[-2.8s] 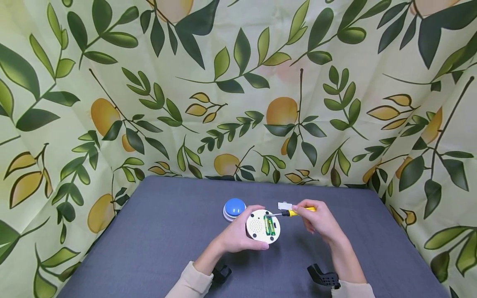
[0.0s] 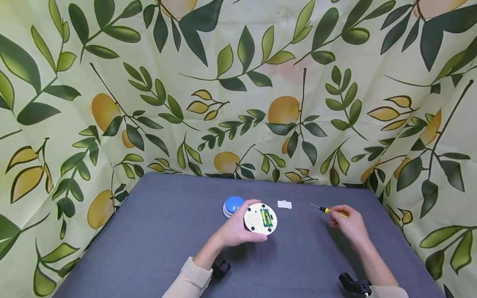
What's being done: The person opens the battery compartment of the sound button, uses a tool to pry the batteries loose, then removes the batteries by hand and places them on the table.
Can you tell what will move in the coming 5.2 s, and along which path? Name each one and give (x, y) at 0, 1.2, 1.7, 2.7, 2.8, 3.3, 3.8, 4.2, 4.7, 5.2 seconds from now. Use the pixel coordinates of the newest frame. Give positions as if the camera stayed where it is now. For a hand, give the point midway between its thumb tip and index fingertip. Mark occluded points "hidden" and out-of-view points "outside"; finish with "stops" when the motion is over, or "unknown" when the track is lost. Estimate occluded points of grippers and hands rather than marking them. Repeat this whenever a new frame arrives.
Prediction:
yellow-handled screwdriver: (328, 210) (345, 221) (342, 223) stops
right hand: (334, 213) (351, 224) (349, 226) (327, 209) (324, 209) (304, 213) (286, 220) (277, 223) (274, 224) (273, 225)

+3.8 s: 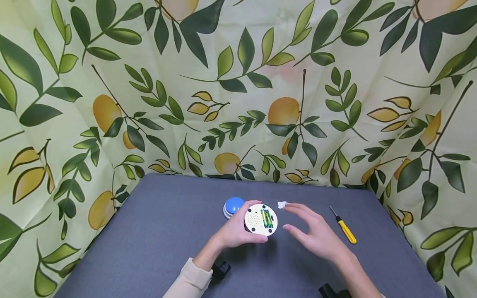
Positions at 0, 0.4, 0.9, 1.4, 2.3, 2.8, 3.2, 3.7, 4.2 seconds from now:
green battery: (269, 218) (269, 219) (269, 219) (269, 218) (269, 218) (269, 219) (270, 218) (275, 216) (284, 210)
right hand: (286, 220) (277, 224) (274, 225) (273, 225) (272, 227) (273, 227) (275, 226) (282, 220) (291, 214)

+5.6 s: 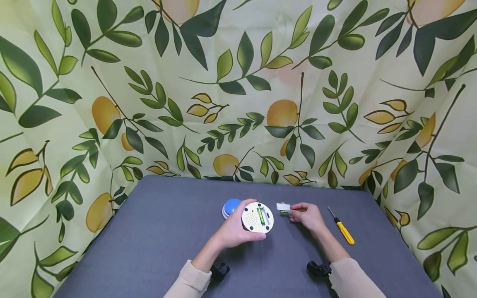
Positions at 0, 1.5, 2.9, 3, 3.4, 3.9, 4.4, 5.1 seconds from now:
right hand: (293, 212) (292, 207) (271, 209) (269, 210) (264, 215) (265, 216) (271, 215) (276, 219)

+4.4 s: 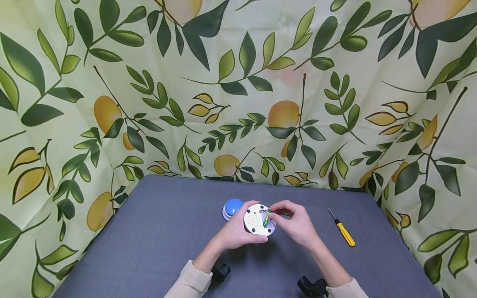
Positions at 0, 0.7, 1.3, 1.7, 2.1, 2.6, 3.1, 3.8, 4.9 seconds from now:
green battery: (267, 219) (269, 220) (276, 219) (284, 215) (285, 214) (285, 217) stops
right hand: (272, 215) (277, 220) (285, 222) (292, 218) (294, 217) (293, 219) (292, 220) (296, 216) (277, 225)

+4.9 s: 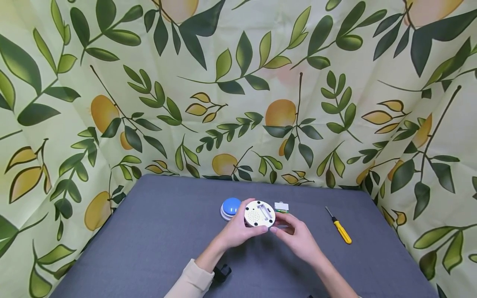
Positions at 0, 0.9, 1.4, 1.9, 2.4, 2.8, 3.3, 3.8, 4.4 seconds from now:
white round sound button with open battery compartment: (260, 215) (279, 222) (293, 224) (302, 227) (305, 225) stops
left hand: (263, 215) (273, 221) (288, 227) (297, 231) (300, 230) (296, 226) (279, 214) (260, 205) (241, 203)
right hand: (274, 223) (288, 224) (302, 227) (311, 231) (315, 229) (318, 228) (313, 215) (294, 207) (269, 201)

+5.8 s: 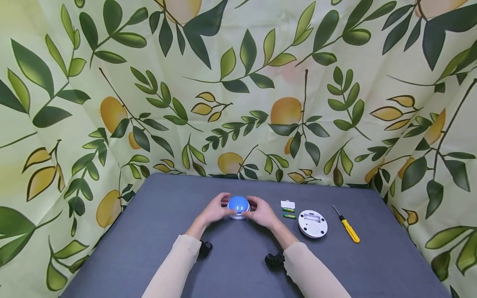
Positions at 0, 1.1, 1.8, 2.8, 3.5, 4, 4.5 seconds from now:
blue-domed sound button: (238, 207) (241, 206) (250, 210) (259, 207) (259, 204) stops
left hand: (236, 205) (238, 207) (248, 211) (256, 205) (255, 203) stops
right hand: (246, 207) (248, 206) (258, 211) (267, 211) (266, 208) (271, 204) (272, 204)

